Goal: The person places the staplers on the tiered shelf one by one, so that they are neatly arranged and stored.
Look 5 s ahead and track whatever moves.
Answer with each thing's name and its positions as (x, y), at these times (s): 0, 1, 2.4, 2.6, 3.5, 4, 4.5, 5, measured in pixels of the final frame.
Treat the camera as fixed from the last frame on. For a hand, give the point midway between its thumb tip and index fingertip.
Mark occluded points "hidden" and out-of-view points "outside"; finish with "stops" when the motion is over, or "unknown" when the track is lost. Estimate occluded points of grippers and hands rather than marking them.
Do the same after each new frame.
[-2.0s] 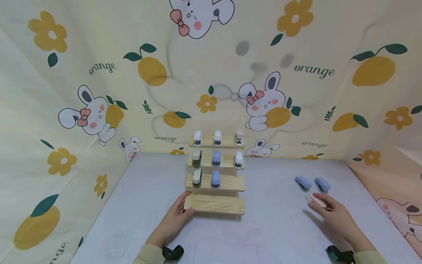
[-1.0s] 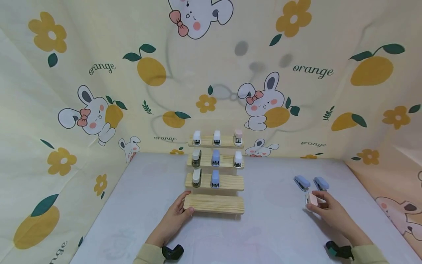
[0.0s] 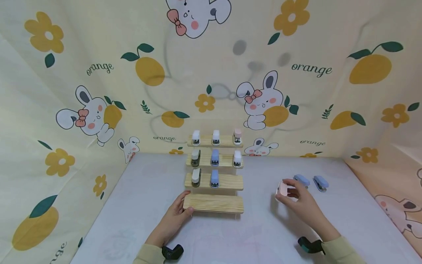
pink mini stapler: (282, 189) (241, 183) (235, 178) stops
right hand: (283, 188) (243, 182) (238, 180) (238, 179) (263, 180) (281, 179) (293, 176) (299, 174)

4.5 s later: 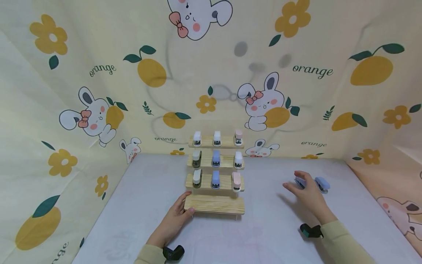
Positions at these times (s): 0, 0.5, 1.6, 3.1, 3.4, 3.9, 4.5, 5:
blue mini stapler: (302, 183) (302, 183) (302, 181) (266, 197) (254, 204) (233, 212) (211, 203) (204, 202)
right hand: (294, 178) (300, 176) (302, 179) (266, 197) (255, 203) (234, 211) (212, 204) (204, 201)

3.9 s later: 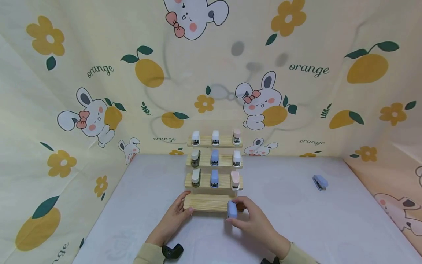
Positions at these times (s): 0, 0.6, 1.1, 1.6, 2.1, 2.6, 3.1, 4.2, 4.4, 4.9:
blue mini stapler: (232, 210) (210, 202) (203, 201) (199, 200) stops
right hand: (233, 210) (211, 203) (203, 200) (202, 200) (200, 199) (206, 203) (228, 209) (293, 186) (302, 182) (316, 175)

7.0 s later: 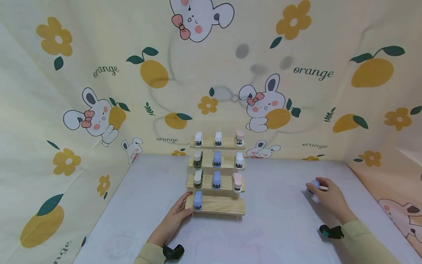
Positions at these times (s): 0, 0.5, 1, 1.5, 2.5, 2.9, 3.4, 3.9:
blue mini stapler: (315, 185) (294, 184) (275, 193) (255, 201) (226, 209) (219, 205) (218, 202) (217, 201)
right hand: (316, 182) (295, 182) (275, 191) (255, 200) (227, 209) (219, 205) stops

